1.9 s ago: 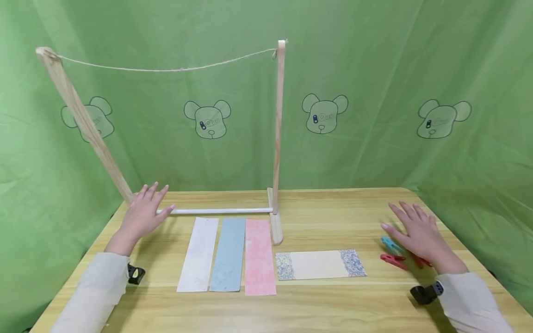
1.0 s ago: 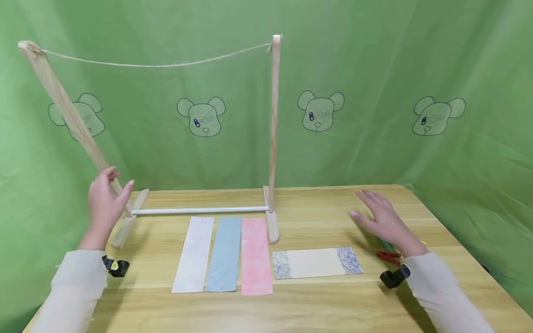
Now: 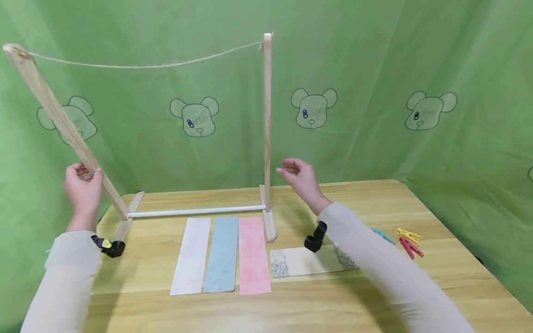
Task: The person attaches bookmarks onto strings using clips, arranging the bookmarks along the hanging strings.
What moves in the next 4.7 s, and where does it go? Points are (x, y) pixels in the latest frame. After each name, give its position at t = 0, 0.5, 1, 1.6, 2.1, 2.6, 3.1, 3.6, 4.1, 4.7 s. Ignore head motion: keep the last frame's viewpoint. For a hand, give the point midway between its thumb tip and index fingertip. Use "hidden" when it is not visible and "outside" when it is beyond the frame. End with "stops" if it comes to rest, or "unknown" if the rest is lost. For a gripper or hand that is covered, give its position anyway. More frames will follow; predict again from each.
wooden rack with string: (197, 212) (196, 211) (198, 211) (206, 211) (224, 209) (237, 208) (246, 209) (253, 209) stops
left hand: (110, 165) (109, 167) (111, 169) (121, 168) (144, 166) (160, 165) (173, 165) (181, 165) stops
right hand: (293, 166) (275, 154) (281, 154) (291, 155) (313, 154) (328, 154) (340, 153) (348, 154) stops

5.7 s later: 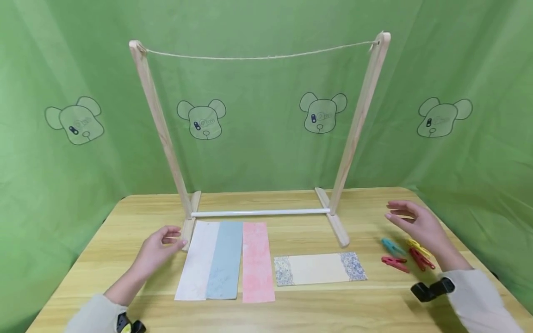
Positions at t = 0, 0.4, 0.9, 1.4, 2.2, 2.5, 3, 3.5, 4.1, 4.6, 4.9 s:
white bookmark: (197, 259) (197, 259) (197, 259) (198, 260) (200, 261) (198, 262) (199, 261) (199, 259) (190, 252) (209, 213) (217, 189)
yellow clothespin: (419, 248) (419, 248) (419, 248) (419, 248) (421, 247) (422, 247) (420, 243) (405, 226) (376, 211) (339, 195) (309, 190)
left hand: (198, 234) (200, 252) (203, 256) (205, 258) (209, 261) (207, 264) (206, 266) (203, 261) (193, 247) (208, 218) (216, 197)
right hand: (399, 208) (418, 226) (438, 241) (434, 246) (433, 249) (435, 249) (437, 245) (418, 227) (392, 204) (353, 190) (323, 181)

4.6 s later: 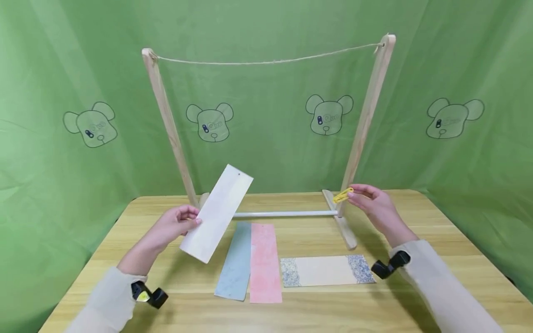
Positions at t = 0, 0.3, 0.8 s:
white bookmark: (217, 213) (225, 190) (227, 172)
yellow clothespin: (343, 195) (315, 191) (289, 151)
left hand: (215, 218) (223, 198) (224, 182)
right hand: (359, 192) (329, 182) (304, 143)

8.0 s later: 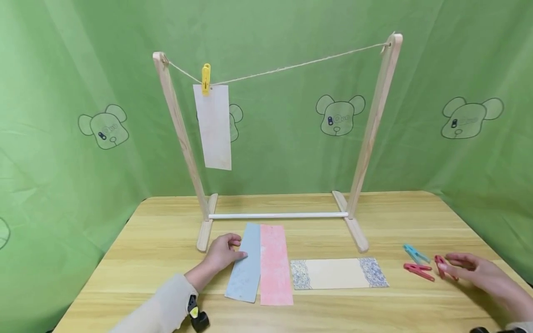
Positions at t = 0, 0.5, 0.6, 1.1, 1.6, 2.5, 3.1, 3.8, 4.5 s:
light blue bookmark: (246, 263) (245, 263) (244, 263) (243, 262) (244, 261) (228, 248) (242, 212) (246, 169) (247, 151)
red clothespin: (445, 267) (446, 266) (446, 265) (447, 264) (431, 248) (356, 207) (321, 163) (281, 111) (250, 69)
left hand: (257, 245) (259, 246) (258, 247) (257, 248) (256, 254) (236, 233) (244, 204) (245, 171) (246, 154)

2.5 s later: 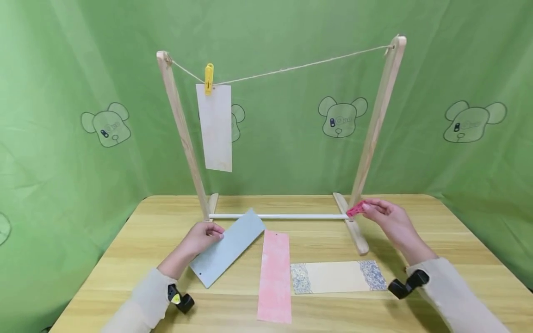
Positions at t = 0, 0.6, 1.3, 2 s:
light blue bookmark: (228, 248) (243, 212) (247, 170) (248, 151)
red clothespin: (356, 209) (322, 165) (283, 111) (255, 69)
left hand: (236, 233) (245, 204) (246, 171) (247, 155)
right hand: (373, 203) (338, 158) (296, 102) (269, 59)

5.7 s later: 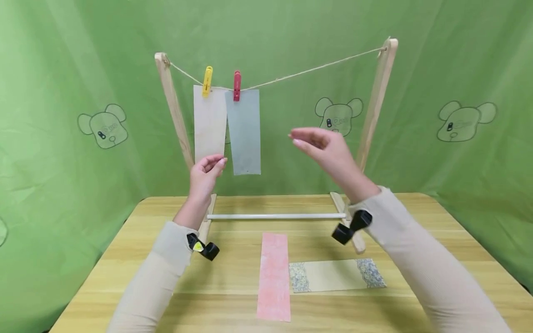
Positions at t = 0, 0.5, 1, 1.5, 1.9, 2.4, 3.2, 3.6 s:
pink bookmark: (274, 276) (274, 276) (274, 276) (274, 276) (275, 275) (273, 273) (268, 268) (266, 266)
left hand: (238, 158) (243, 192) (264, 229) (276, 250) (282, 254) (284, 254) (277, 258) (274, 255)
right hand: (306, 137) (340, 195) (375, 224) (404, 241) (431, 252) (434, 264) stops

